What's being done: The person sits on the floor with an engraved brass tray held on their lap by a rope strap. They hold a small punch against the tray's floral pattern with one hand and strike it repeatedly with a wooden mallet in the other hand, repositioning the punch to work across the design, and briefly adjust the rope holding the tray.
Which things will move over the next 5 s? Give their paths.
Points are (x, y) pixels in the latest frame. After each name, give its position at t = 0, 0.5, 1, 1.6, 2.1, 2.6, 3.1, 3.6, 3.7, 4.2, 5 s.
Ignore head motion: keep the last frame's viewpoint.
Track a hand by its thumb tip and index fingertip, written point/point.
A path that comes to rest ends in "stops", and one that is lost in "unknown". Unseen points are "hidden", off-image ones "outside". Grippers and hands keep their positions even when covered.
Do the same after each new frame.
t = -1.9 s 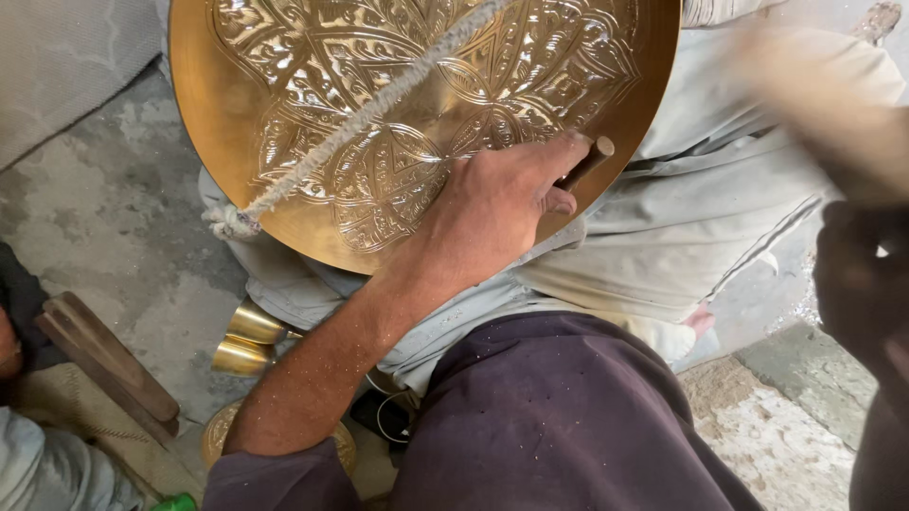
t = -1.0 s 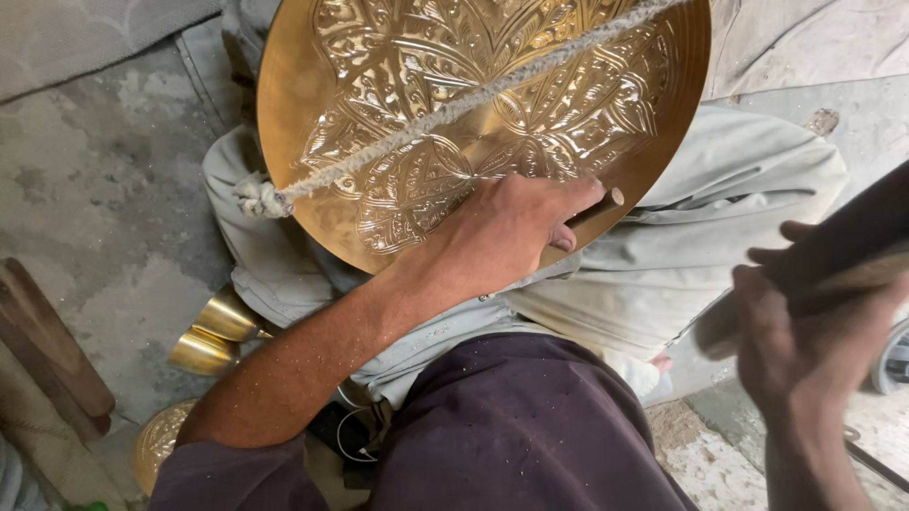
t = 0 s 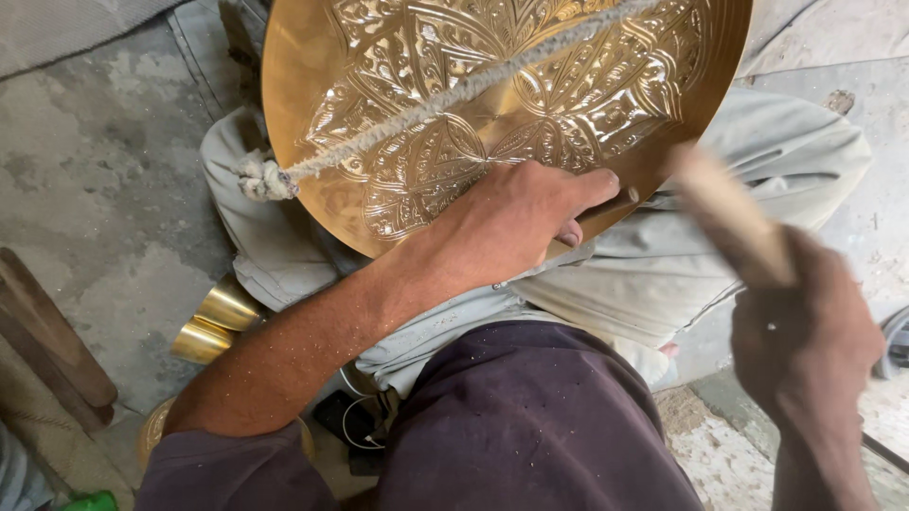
large engraved brass tray: (504, 78) (504, 78) (504, 78) (504, 78) (504, 78) (504, 78) (504, 78) (504, 78) (504, 78) (504, 78) (579, 149)
wooden mallet: (760, 248) (713, 261) (793, 276) (685, 284) (769, 299) (762, 305) (769, 313) (762, 318) (655, 312) (684, 271) (700, 254)
small engraving punch: (604, 207) (599, 215) (598, 219) (590, 230) (584, 234) (581, 240) (575, 246) (566, 252) (565, 255) (346, 224) (169, 172)
left hand: (580, 225)/(592, 202) (575, 224)/(591, 211) (573, 233)/(594, 213) (570, 226)/(595, 217) (562, 227)/(581, 227) (570, 230)/(575, 233) (563, 235)/(570, 242) (554, 240)/(582, 248) (554, 242)/(573, 250) (387, 238)/(359, 222) (222, 127)/(164, 96)
right hand: (747, 294)/(771, 216) (726, 302)/(769, 257) (698, 309)/(739, 258) (694, 323)/(738, 286) (684, 325)/(717, 284) (674, 332)/(719, 295) (668, 330)/(735, 307) (656, 333)/(717, 301) (650, 327)/(700, 297) (659, 298)/(708, 262) outside

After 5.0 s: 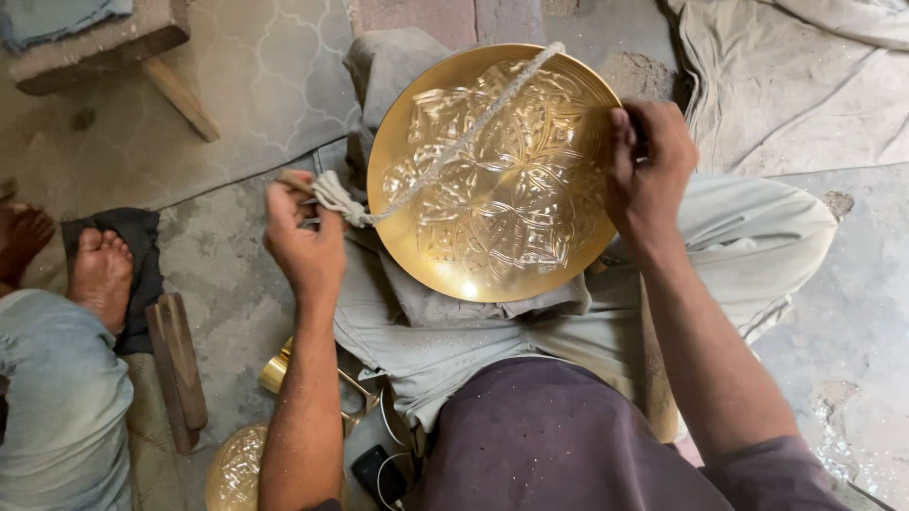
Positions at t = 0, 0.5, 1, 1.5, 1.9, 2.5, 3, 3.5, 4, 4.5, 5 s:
large engraved brass tray: (500, 173) (500, 127) stops
wooden mallet: (658, 348) (658, 348) (658, 348) (657, 271) (590, 86) (471, 63) (445, 71) (445, 90) (453, 97) (466, 122) (465, 131)
small engraving punch: (305, 190) (351, 258) (370, 261) (403, 229) (410, 212) (417, 209) (416, 226) (420, 235) (430, 242) (439, 253) (443, 255)
knotted white rope: (462, 145) (463, 80) stops
left hand: (332, 172)/(312, 156) (370, 250)/(348, 241) (391, 255)/(373, 247) (422, 227)/(397, 216) (434, 218)/(407, 205) (438, 216)/(411, 206) (437, 227)/(414, 228) (441, 227)/(417, 232) (450, 236)/(430, 242) (458, 242)/(438, 250) (459, 247)/(437, 250)
right hand: (614, 70)/(618, 75) (569, 229)/(694, 180) (720, 200)/(725, 181) (642, 311)/(687, 267) (612, 206)/(627, 139) (555, 134)/(531, 90) (549, 130)/(525, 86) (531, 126)/(492, 78) (554, 133)/(506, 84) (548, 142)/(495, 104) (544, 159)/(479, 114)

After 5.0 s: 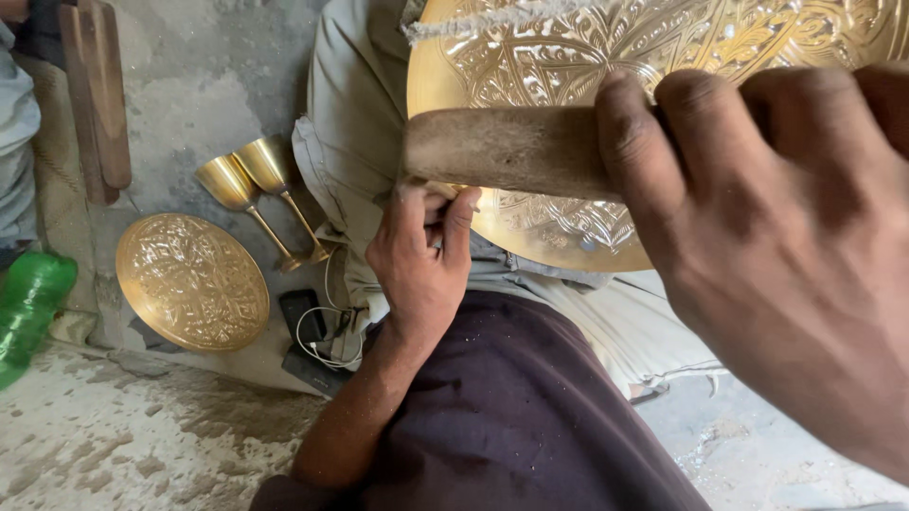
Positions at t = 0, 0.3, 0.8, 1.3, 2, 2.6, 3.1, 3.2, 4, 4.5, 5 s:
wooden mallet: (604, 153) (563, 162) (544, 195) (696, 145) (600, 116) (614, 65) (590, 93) (593, 123) (545, 94) (551, 134) (549, 141)
small engraving punch: (447, 192) (448, 211) (416, 188) (378, 160) (433, 143) (428, 143) (426, 149) (428, 155) (430, 162) (436, 177) (439, 188)
left hand: (472, 192)/(443, 180) (474, 204)/(446, 197) (473, 227)/(445, 218) (406, 166)/(375, 148) (458, 150)/(427, 127) (459, 161)/(428, 138) (458, 165)/(430, 158) (459, 168)/(431, 164) (462, 175)/(437, 174) (466, 182)/(442, 175) (464, 190)/(442, 184)
right hand: (663, 177)/(622, 47) (683, 191)/(631, 75) (675, 167)/(628, 77) (750, 205)/(769, 102) (709, 148)/(690, 31) (682, 140)/(668, 21) (677, 156)/(642, 61) (680, 157)/(644, 60) (666, 142)/(620, 47) (674, 139)/(634, 45) (626, 132)/(597, 52)

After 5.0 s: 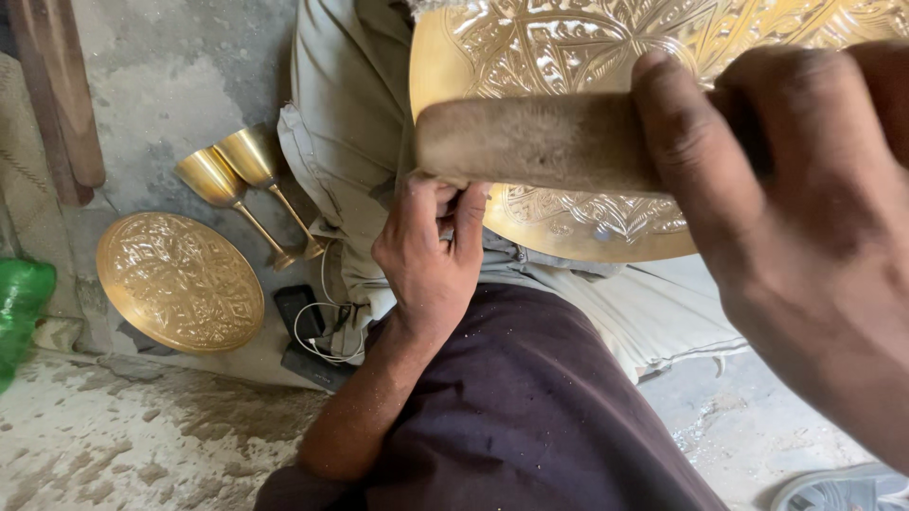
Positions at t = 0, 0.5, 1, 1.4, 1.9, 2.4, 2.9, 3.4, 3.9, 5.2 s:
wooden mallet: (625, 142) (590, 168) (646, 218) (745, 107) (653, 84) (626, 120) (615, 128) (605, 156) outside (796, 292)
small engraving punch: (454, 183) (453, 166) (452, 147) (451, 130) (458, 138) (459, 160) (460, 180) (397, 157) (323, 129) (498, 184)
left hand: (483, 185)/(458, 178) (483, 207)/(464, 206) (466, 196)/(428, 191) (482, 143)/(451, 137) (489, 149)/(458, 137) (483, 173)/(456, 170) (483, 184)/(460, 189) (490, 199)/(464, 202) (368, 125)/(338, 115) (529, 204)/(508, 177)
right hand: (695, 122)/(670, 28) (703, 149)/(660, 60) (739, 206)/(696, 129) (813, 140)/(843, 86) (733, 96)/(734, 16) (707, 103)/(650, 31) (709, 145)/(659, 58) (688, 150)/(628, 55) (744, 234)/(790, 197) (711, 309)/(803, 295)

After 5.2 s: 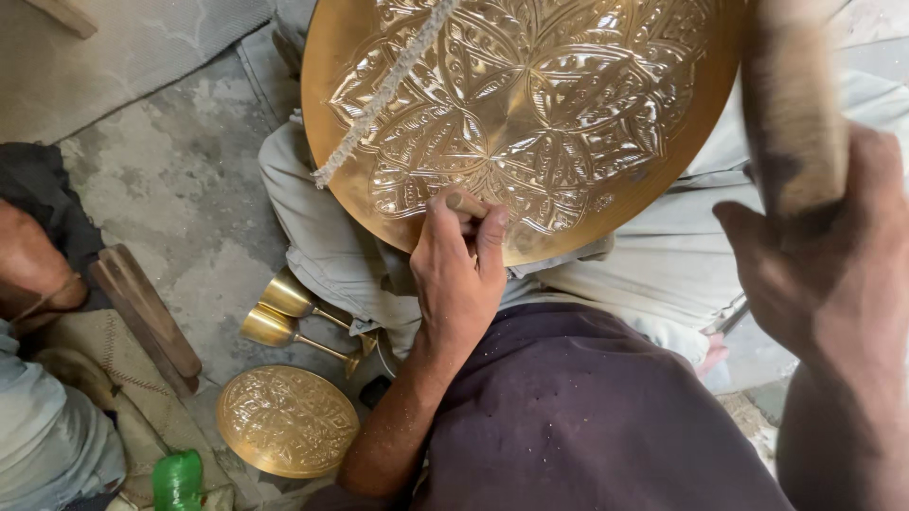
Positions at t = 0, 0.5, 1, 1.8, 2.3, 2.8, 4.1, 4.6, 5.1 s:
wooden mallet: (798, 149) (594, 155) (756, 164) (709, 214) (809, 252) (698, 279) (740, 155) (833, 185) (659, 77)
small engraving punch: (469, 207) (477, 241) (553, 192) (538, 202) (573, 215) (580, 224) (524, 191) (424, 231) (453, 218)
left hand: (504, 209)/(475, 197) (509, 216)/(483, 209) (547, 211)/(552, 182) (543, 226)/(543, 193) (543, 225)/(578, 198) (550, 227)/(583, 210) (546, 210)/(527, 188) (452, 226)/(430, 229) (485, 209)/(455, 215)
right hand: (728, 209)/(806, 148) (687, 132)/(628, 73) (778, 199)/(769, 157) (751, 247)/(751, 212) (722, 289)/(782, 251) (703, 297)/(721, 257) (788, 164)/(765, 116) (760, 239)/(814, 184) (754, 88)/outside

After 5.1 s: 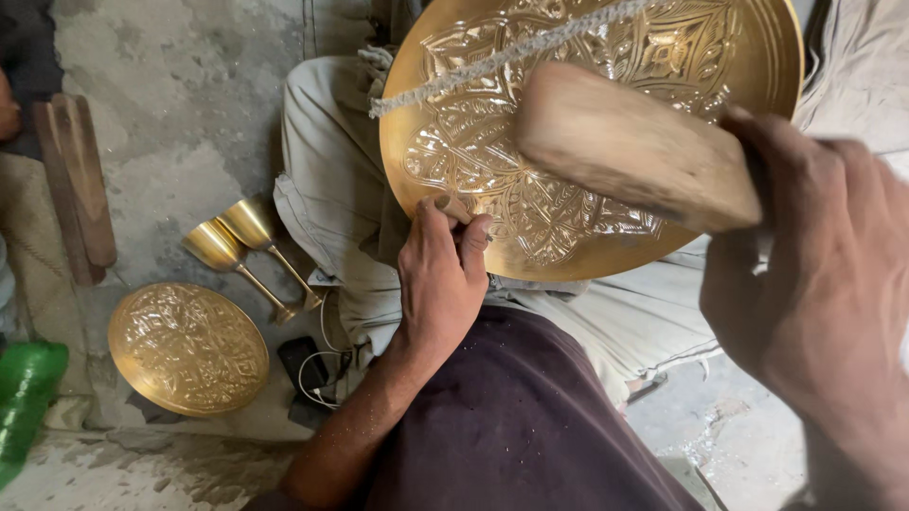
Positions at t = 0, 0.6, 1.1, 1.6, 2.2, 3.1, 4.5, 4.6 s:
wooden mallet: (682, 168) (650, 145) (674, 292) (649, 342) (704, 252) (748, 170) (546, 186) (542, 190)
small engraving punch: (457, 213) (495, 202) (557, 219) (561, 217) (543, 218) (506, 205) (453, 262) (455, 252)
left hand: (489, 216)/(460, 211) (511, 223)/(489, 190) (528, 237)/(547, 218) (540, 238)/(553, 214) (520, 232)/(534, 209) (514, 226)/(501, 197) (483, 240)/(459, 243) (481, 242)/(458, 238)
right hand: (742, 206)/(762, 117) (725, 196)/(692, 125) (697, 322)/(728, 266) (634, 374)/(668, 323) (709, 299)/(719, 221) (704, 220)/(683, 166) (620, 197)/(576, 131) (624, 195)/(584, 131)

